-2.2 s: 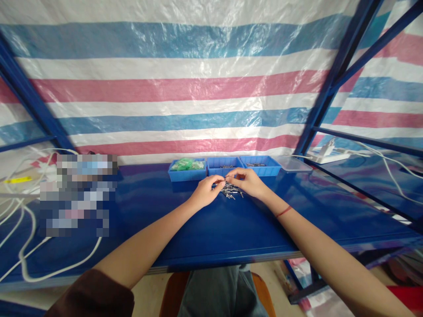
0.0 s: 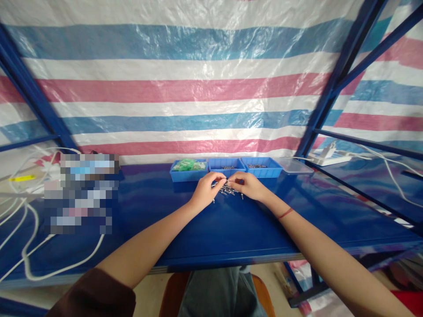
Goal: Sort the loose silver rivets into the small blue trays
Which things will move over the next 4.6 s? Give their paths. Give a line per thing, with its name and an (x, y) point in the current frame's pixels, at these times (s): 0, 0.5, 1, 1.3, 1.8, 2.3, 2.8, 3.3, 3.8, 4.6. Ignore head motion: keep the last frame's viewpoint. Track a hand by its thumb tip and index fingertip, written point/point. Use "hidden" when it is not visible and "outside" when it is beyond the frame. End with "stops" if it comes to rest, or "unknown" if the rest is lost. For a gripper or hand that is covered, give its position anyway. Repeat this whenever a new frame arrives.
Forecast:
silver rivet: (227, 180) (239, 164) (242, 163) hidden hidden hidden hidden hidden hidden hidden
silver rivet: hidden hidden hidden (224, 183) (226, 179) (226, 179) (239, 164) hidden hidden hidden
silver rivet: hidden hidden hidden hidden hidden hidden hidden (216, 191) (224, 184) (225, 180)
left hand: (224, 180)/(226, 180) (221, 179)/(223, 173) (220, 191)/(221, 192) (223, 185)/(224, 185) (225, 179)/(223, 172) (223, 177)/(221, 169) (222, 180)/(224, 174) (214, 194)/(214, 192) (223, 189)/(226, 174) (224, 181)/(223, 171)
right hand: (228, 183)/(228, 185) (242, 165)/(240, 170) (243, 169)/(244, 176) (227, 186)/(225, 186) (225, 185)/(224, 188) (227, 182)/(227, 183) (241, 166)/(240, 170) (237, 177)/(237, 181) (227, 185)/(225, 186) (227, 180)/(226, 183)

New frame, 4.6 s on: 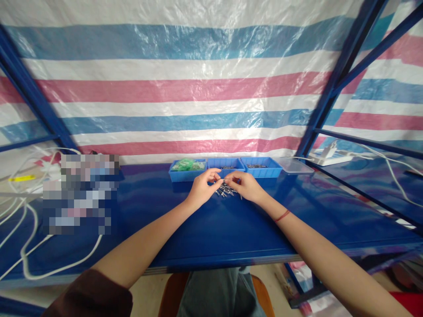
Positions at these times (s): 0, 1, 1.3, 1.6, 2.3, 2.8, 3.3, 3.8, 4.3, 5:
silver rivet: hidden hidden hidden hidden hidden hidden hidden (220, 176) (220, 178) (255, 159)
left hand: (222, 181)/(221, 171) (221, 186)/(222, 187) (223, 182)/(221, 178) (221, 179)/(221, 177) (220, 181)/(221, 179) (217, 188)/(219, 190) (214, 181)/(220, 178) (220, 179)/(218, 171) (219, 180)/(219, 180) (228, 194)/(227, 183)
right hand: (225, 180)/(225, 183) (223, 187)/(223, 190) (223, 184)/(223, 190) (223, 182)/(223, 190) (227, 175)/(228, 179) (249, 163)/(247, 160) (225, 176)/(223, 172) (221, 182)/(220, 181) (220, 183)/(219, 184) (254, 160)/(256, 159)

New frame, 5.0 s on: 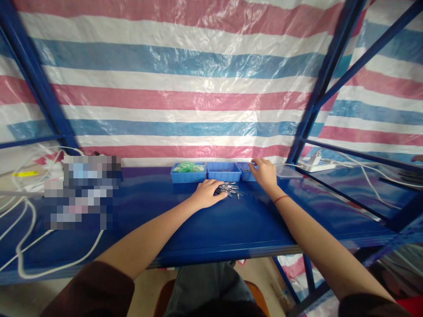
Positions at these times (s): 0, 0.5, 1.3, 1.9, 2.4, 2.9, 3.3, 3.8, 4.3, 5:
silver rivet: hidden hidden hidden hidden hidden hidden (221, 189) (221, 183) (221, 178) (221, 178)
left hand: (227, 194)/(225, 184) (221, 191)/(225, 191) (222, 188)/(223, 188) (224, 187)/(222, 189) (217, 182)/(216, 181) (220, 192)/(220, 190) (219, 190)/(222, 191) (220, 184)/(221, 179) (220, 177)/(219, 177) (219, 179)/(220, 178)
right hand: (249, 163)/(251, 163) (226, 193)/(227, 191) (224, 186)/(225, 185) (221, 183)/(222, 185) (223, 180)/(223, 183) unknown

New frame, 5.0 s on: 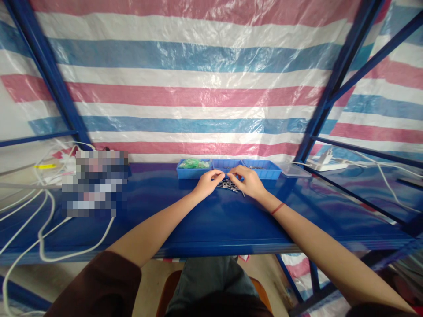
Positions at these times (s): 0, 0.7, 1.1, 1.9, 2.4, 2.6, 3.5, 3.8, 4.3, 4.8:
silver rivet: hidden hidden (225, 182) (227, 174) (228, 171) (228, 173) hidden hidden hidden hidden
left hand: (224, 175)/(225, 175) (225, 185)/(226, 187) (224, 181)/(225, 183) (225, 174)/(224, 174) (223, 174)/(224, 174) (224, 175)/(225, 175) (221, 180)/(223, 183) (224, 178)/(225, 174) (225, 176)/(225, 176) (221, 176)/(222, 177)
right hand: (230, 175)/(228, 175) (234, 178)/(233, 179) (224, 184)/(226, 186) (228, 175)/(227, 176) (230, 172)/(230, 172) (229, 172)/(230, 174) (227, 183)/(227, 184) (225, 182)/(225, 185) (226, 180)/(226, 182) (228, 176)/(228, 177)

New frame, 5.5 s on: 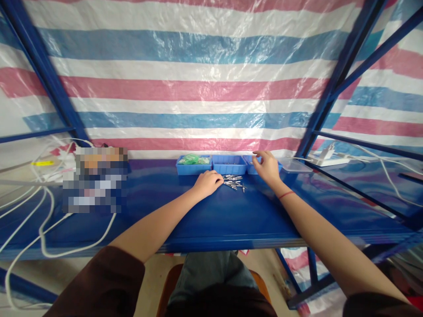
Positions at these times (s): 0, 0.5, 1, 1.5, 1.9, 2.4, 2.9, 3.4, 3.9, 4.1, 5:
silver rivet: hidden (226, 175) (227, 173) (227, 169) (243, 158) hidden hidden hidden hidden hidden hidden
left hand: (223, 181)/(223, 184) (225, 174)/(227, 172) (226, 172)/(225, 170) (222, 170)/(223, 169) (226, 179)/(227, 176) (221, 179)/(222, 183) (225, 172)/(224, 169) (225, 170)/(224, 170) (224, 170)/(224, 170) (225, 173)/(225, 174) (225, 180)/(226, 181)
right hand: (254, 158)/(252, 155) (227, 178)/(228, 182) (226, 176)/(227, 179) (229, 170)/(229, 170) (243, 158)/(243, 161) (241, 167)/(240, 168) (228, 173)/(228, 178) (227, 174)/(225, 177) (230, 168)/(228, 167) (229, 169)/(228, 170) (234, 177)/(231, 178)

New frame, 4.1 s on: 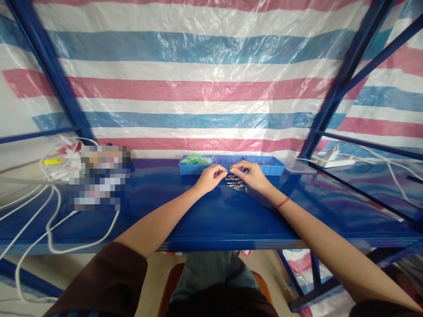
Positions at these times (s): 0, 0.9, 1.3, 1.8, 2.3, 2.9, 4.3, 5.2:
silver rivet: hidden (230, 178) (229, 174) (231, 174) (230, 171) (249, 162) hidden hidden
silver rivet: hidden hidden hidden hidden hidden hidden (234, 183) (231, 172)
left hand: (227, 173)/(227, 173) (227, 180)/(228, 180) (225, 174)/(226, 177) (230, 177)/(231, 178) (228, 173)/(226, 171) (244, 199)/(245, 201) (231, 186)/(233, 186) (233, 176)/(233, 176)
right hand: (231, 169)/(230, 170) (236, 177)/(234, 178) (236, 175)/(231, 176) (232, 174)/(231, 175) (232, 171)/(231, 173) (252, 155)/(250, 165) (238, 189)/(239, 190) (232, 172)/(231, 171)

